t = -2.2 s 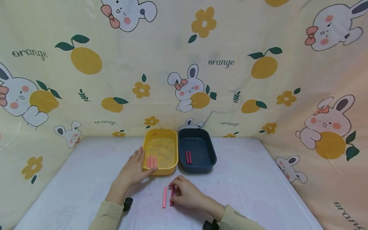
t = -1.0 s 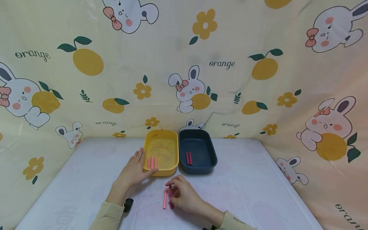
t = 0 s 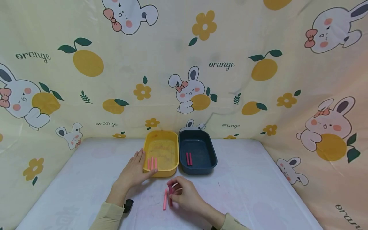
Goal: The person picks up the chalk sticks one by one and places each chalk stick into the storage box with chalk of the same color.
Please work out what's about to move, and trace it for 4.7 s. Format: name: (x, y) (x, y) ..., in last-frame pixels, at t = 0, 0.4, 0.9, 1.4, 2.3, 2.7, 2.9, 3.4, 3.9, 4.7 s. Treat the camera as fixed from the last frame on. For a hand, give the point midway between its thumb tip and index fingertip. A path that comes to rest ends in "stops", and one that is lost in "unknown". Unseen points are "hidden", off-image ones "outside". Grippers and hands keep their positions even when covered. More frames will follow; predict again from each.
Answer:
dark red chalk stick: (171, 196) (172, 189) (176, 178) (183, 167) (193, 155) (193, 157) (194, 157) (195, 158) stops
right hand: (172, 190) (174, 181) (178, 169) (186, 159) (196, 148) (195, 149) (196, 150) (198, 151) (196, 154) (197, 155)

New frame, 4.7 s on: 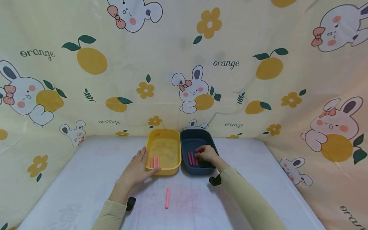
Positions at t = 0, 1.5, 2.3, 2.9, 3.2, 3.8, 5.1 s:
pink chalk stick: (167, 198) (167, 198) (167, 198) (168, 198) (167, 198) (167, 197) (170, 184)
right hand: (199, 154) (185, 167) (171, 190) (169, 195) (169, 196) (167, 193) (171, 176)

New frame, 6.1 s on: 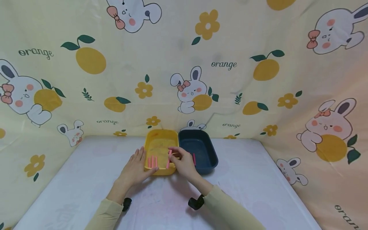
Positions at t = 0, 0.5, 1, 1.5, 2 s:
pink chalk stick: (169, 159) (163, 157) (159, 160) (159, 161) (159, 162)
right hand: (172, 152) (165, 150) (161, 154) (161, 157) (161, 158)

